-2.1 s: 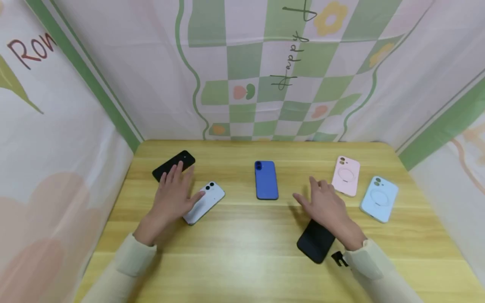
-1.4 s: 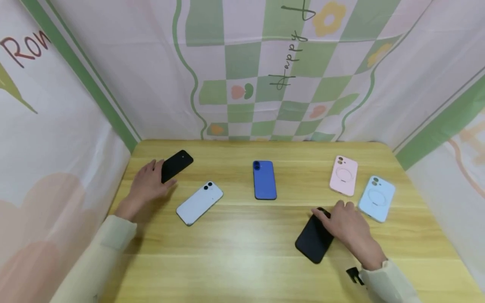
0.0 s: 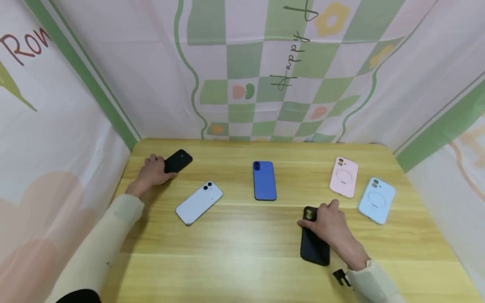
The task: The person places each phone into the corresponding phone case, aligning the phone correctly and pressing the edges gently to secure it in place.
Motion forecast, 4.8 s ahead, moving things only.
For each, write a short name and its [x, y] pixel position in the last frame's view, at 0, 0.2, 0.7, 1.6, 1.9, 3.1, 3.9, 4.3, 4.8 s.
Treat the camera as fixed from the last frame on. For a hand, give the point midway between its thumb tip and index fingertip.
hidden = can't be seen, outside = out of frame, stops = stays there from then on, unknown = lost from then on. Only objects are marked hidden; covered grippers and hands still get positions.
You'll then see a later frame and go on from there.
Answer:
black phone: [174, 165] [173, 165] [172, 166] [180, 160] [199, 171] [238, 200] [241, 202] stops
black phone case: [315, 236] [316, 235] [320, 233] [310, 213] [300, 204] [250, 188] [243, 191] [243, 194] [243, 197]
left hand: [179, 168] [177, 167] [179, 168] [189, 159] [209, 168] [246, 188] [244, 182] [245, 182] [245, 187]
right hand: [320, 221] [320, 217] [319, 213] [311, 191] [302, 183] [259, 167] [251, 168] [250, 170] [249, 174]

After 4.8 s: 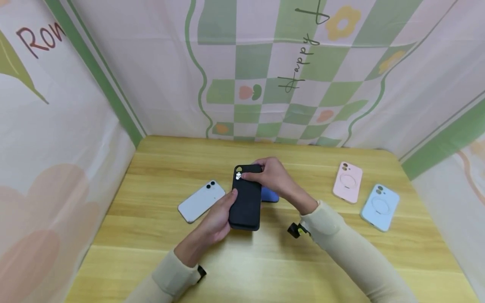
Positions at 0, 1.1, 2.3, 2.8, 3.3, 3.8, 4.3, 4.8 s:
right hand: [253, 174] [255, 173] [261, 178] [261, 177] [262, 177] [263, 180] [265, 183] [268, 180]

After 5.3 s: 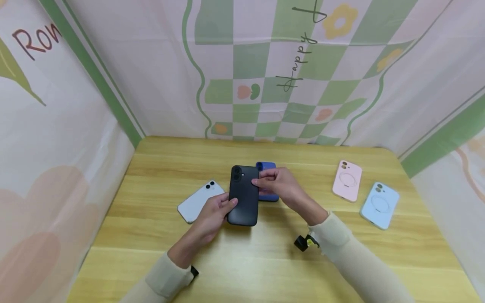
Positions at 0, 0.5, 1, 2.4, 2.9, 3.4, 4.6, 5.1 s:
left hand: [249, 196] [247, 194] [248, 192] [243, 186] [247, 192] [247, 193] [248, 189] [248, 189]
right hand: [264, 182] [261, 190] [263, 194] [260, 200] [262, 195] [262, 196] [256, 214] [255, 216]

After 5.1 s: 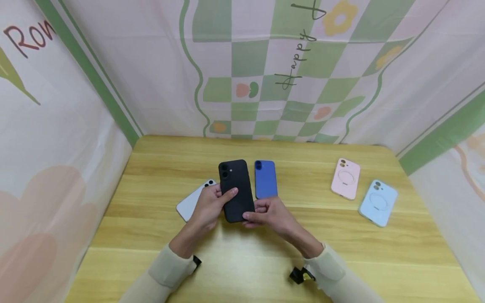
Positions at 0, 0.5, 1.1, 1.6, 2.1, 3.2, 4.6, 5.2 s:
black phone: [236, 191] [237, 190] [240, 190] [247, 198] [247, 198] [250, 192] [244, 211] [241, 223]
black phone case: [236, 191] [237, 190] [240, 190] [247, 198] [247, 198] [250, 192] [244, 211] [241, 223]
left hand: [247, 188] [248, 187] [249, 191] [255, 199] [255, 200] [257, 208] [247, 206] [244, 219]
right hand: [254, 215] [253, 214] [257, 207] [265, 189] [266, 188] [269, 182] [264, 201] [260, 215]

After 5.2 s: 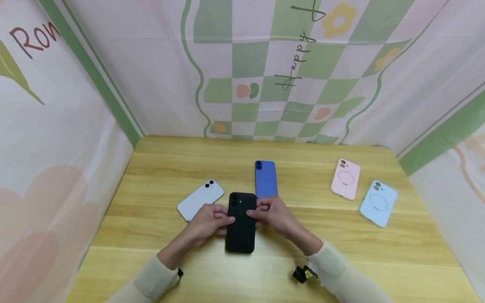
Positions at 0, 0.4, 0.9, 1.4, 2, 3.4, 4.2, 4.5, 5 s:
black phone: [241, 222] [239, 227] [238, 231] [237, 235] [237, 238] stops
black phone case: [241, 222] [239, 227] [238, 231] [237, 235] [237, 238] stops
left hand: [244, 219] [243, 224] [240, 229] [237, 233] [235, 236] [223, 193] [210, 196] [213, 198] [213, 201]
right hand: [260, 214] [258, 218] [256, 222] [255, 221] [255, 220] [298, 180] [346, 178] stops

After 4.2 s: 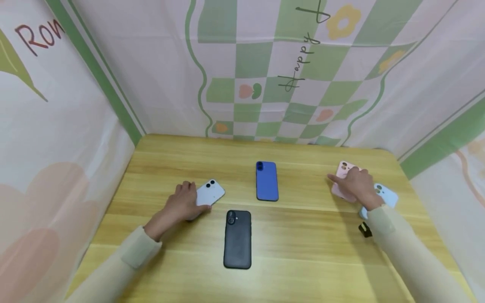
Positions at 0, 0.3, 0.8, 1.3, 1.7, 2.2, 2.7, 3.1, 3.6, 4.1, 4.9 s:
white phone: [203, 199] [202, 200] [203, 199] [204, 201] [205, 202] [203, 201] [201, 194] [201, 187] [215, 192] [227, 194] [239, 198]
pink phone case: [346, 181] [346, 181] [345, 180] [344, 178] [343, 177] [343, 175] [340, 175] [340, 173] [332, 168] [315, 165] [283, 173]
left hand: [211, 196] [214, 198] [214, 200] [214, 201] [214, 203] [214, 199] [211, 189] [214, 177] [226, 180] [238, 180] [248, 183]
right hand: [348, 180] [349, 183] [349, 183] [352, 179] [352, 181] [353, 177] [351, 175] [351, 174] [342, 167] [324, 161] [292, 170]

